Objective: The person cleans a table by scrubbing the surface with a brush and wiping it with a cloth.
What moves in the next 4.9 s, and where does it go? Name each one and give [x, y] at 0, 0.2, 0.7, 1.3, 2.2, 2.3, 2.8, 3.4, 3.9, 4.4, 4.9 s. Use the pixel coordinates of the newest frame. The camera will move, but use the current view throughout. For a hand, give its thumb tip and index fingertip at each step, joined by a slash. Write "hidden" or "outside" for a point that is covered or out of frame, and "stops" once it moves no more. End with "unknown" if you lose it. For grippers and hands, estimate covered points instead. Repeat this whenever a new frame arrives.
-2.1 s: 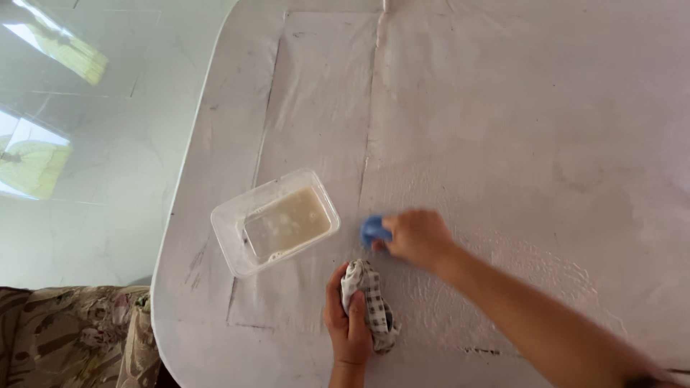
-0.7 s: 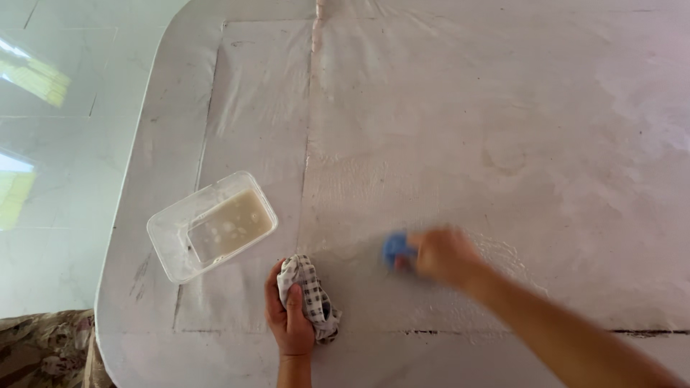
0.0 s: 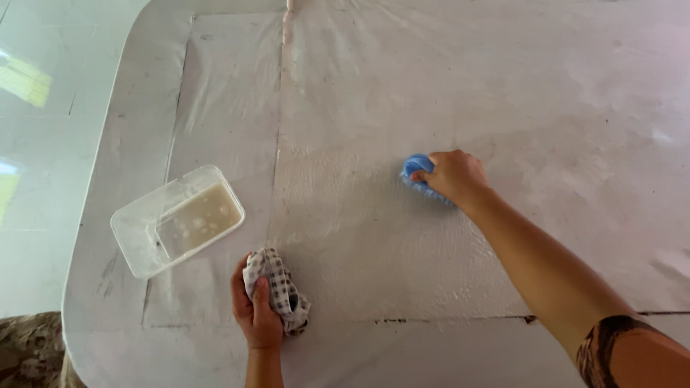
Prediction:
blue scrub brush: [428, 179] [420, 269] [404, 279] [391, 276] [449, 245] [458, 249] [420, 251] [465, 239] [445, 243] [472, 250] [402, 256]
checkered cloth: [277, 290] [282, 290] [315, 290] [295, 286] [289, 285] [288, 286] [281, 284] [284, 284] [301, 260] [272, 252] [225, 281]
left hand: [260, 278]/[252, 257] [263, 275]/[255, 254] [303, 271]/[298, 248] [288, 268]/[285, 244] [285, 273]/[266, 243] [284, 273]/[266, 244] [278, 274]/[262, 245] [277, 271]/[264, 243] [303, 242]/[286, 211] [275, 247]/[260, 214] [224, 278]/[204, 246]
right hand: [410, 178]/[435, 178] [408, 280]/[426, 273] [400, 282]/[413, 276] [392, 287]/[385, 283] [424, 241]/[455, 239] [434, 263]/[468, 235] [395, 251]/[428, 230] [433, 229]/[467, 224] [423, 236]/[455, 226] [445, 247]/[477, 239] [381, 274]/[409, 251]

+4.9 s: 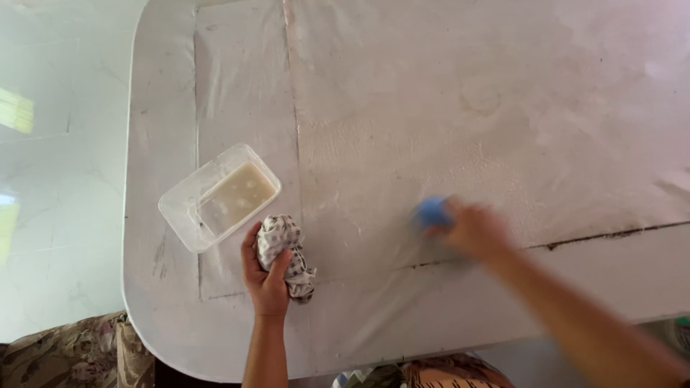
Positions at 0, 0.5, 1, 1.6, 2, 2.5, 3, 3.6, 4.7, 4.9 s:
blue scrub brush: [442, 216] [376, 237] [464, 200] [479, 193] [481, 191] [487, 189] [523, 199] [560, 189] [590, 204] [594, 197]
checkered cloth: [286, 255] [288, 288] [350, 306] [342, 229] [336, 177] [365, 162] [401, 169] [310, 160] [430, 162] [366, 189]
left hand: [285, 252]/[261, 226] [288, 281]/[261, 256] [379, 302]/[339, 283] [355, 219]/[319, 208] [350, 175]/[321, 153] [368, 151]/[361, 129] [406, 158]/[401, 137] [300, 144]/[293, 136] [435, 150]/[429, 131] [367, 178]/[357, 157]
right hand: [426, 233]/[447, 210] [366, 254]/[374, 235] [445, 198]/[469, 191] [465, 185]/[480, 188] [467, 180]/[484, 185] [475, 178]/[486, 181] [514, 184]/[520, 190] [557, 173]/[568, 185] [586, 186]/[597, 199] [593, 181]/[598, 192]

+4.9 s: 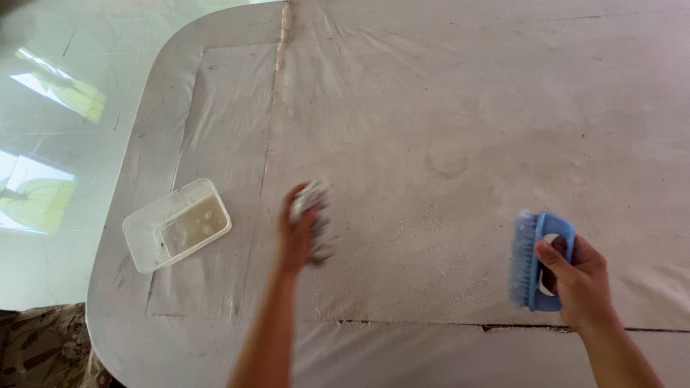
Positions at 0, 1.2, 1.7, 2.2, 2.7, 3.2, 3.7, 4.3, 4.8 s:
blue scrub brush: [541, 261] [561, 267] [566, 283] [571, 286] [560, 272] [560, 294] [549, 294] [554, 304] [554, 304]
checkered cloth: [313, 220] [392, 254] [348, 297] [435, 300] [361, 287] [370, 284] [354, 280] [366, 284] [372, 293]
left hand: [314, 210]/[310, 188] [394, 239]/[388, 216] [346, 289]/[338, 262] [437, 294]/[431, 263] [354, 270]/[346, 253] [364, 269]/[349, 250] [353, 283]/[333, 263] [341, 269]/[349, 270] [300, 264]/[307, 263]
right hand: [541, 243]/[546, 256] [556, 243]/[556, 251] [554, 251]/[558, 261] [557, 253]/[564, 267] [537, 249]/[546, 250] [538, 273]/[553, 282] [524, 281]/[548, 271] [420, 284]/[432, 256] [403, 293]/[404, 259]

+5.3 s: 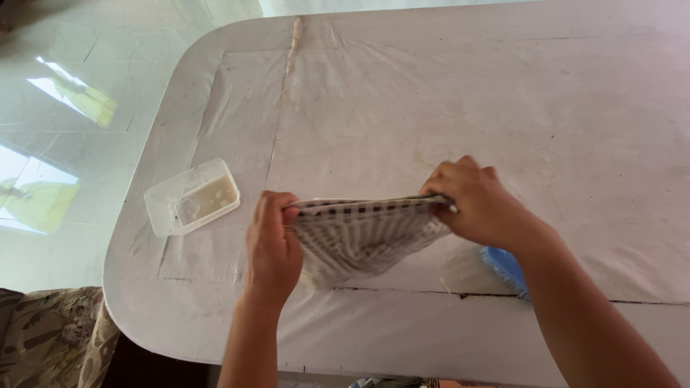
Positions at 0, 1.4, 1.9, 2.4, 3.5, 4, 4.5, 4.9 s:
blue scrub brush: [511, 269] [511, 269] [511, 269] [511, 269] [521, 259] [489, 253] [425, 207] [443, 207]
checkered cloth: [364, 237] [349, 263] [350, 256] [281, 197] [424, 200] [334, 233] [363, 237] [363, 240]
left hand: [279, 226]/[294, 206] [325, 296]/[330, 291] [390, 260]/[361, 222] [306, 190]/[276, 170] [434, 200]/[434, 187] [325, 230]/[324, 212] [361, 237]/[360, 220] [355, 233]/[360, 215]
right hand: [427, 217]/[422, 205] [375, 306]/[356, 280] [435, 242]/[442, 206] [520, 252]/[537, 231] [506, 259]/[531, 259] [473, 274]/[486, 258] [408, 227]/[428, 218] [423, 221]/[448, 214]

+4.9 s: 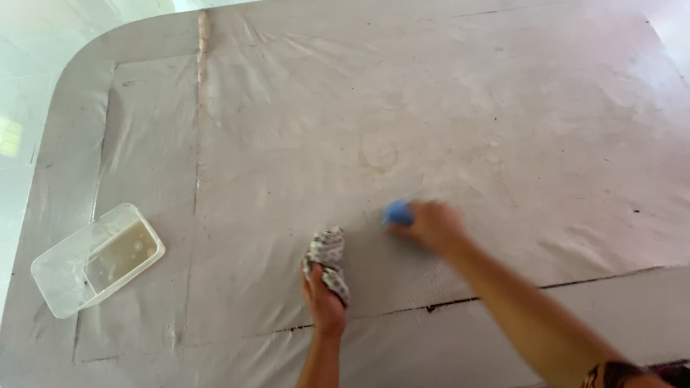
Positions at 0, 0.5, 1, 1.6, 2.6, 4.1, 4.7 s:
blue scrub brush: [408, 217] [408, 246] [453, 216] [387, 207] [296, 197] [370, 150] [341, 119]
checkered cloth: [328, 265] [309, 259] [179, 324] [176, 283] [258, 249] [326, 243] [281, 253]
clear plastic tub of soapy water: [97, 260] [97, 260] [97, 260] [97, 259] [186, 229] [348, 118] [348, 118]
left hand: [318, 261]/[321, 237] [295, 261]/[302, 242] [127, 292]/[168, 290] [122, 266]/[140, 269] [211, 235]/[224, 237] [309, 216]/[324, 222] [256, 242]/[265, 229]
right hand: [389, 231]/[413, 218] [392, 258]/[414, 240] [429, 221]/[457, 217] [368, 214]/[394, 203] [284, 188]/[304, 176] [360, 168]/[352, 154] [343, 132]/[337, 121]

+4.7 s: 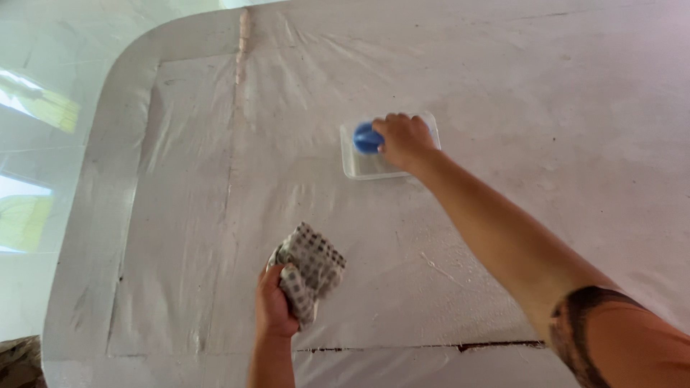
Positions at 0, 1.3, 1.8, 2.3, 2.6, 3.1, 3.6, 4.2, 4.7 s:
blue scrub brush: [381, 137] [488, 195] [422, 188] [428, 235] [424, 228] [470, 225] [469, 225] [480, 222] [440, 176]
checkered cloth: [308, 271] [354, 259] [356, 258] [366, 259] [369, 258] [390, 268] [390, 268] [390, 268] [386, 259]
clear plastic tub of soapy water: [388, 148] [388, 148] [388, 148] [388, 148] [388, 148] [392, 140] [314, 203] [284, 255] [284, 255]
left hand: [282, 265]/[293, 250] [352, 270]/[349, 230] [355, 272]/[351, 232] [373, 265]/[359, 230] [380, 264]/[365, 228] [358, 162]/[350, 166] [279, 237]/[286, 242] [276, 272]/[252, 270] [401, 260]/[381, 231]
right hand: [382, 149]/[375, 136] [457, 207]/[480, 199] [407, 205]/[430, 190] [419, 250]/[429, 224] [414, 237]/[434, 221] [448, 234]/[477, 231] [447, 235]/[476, 228] [460, 237]/[487, 220] [426, 188]/[450, 176]

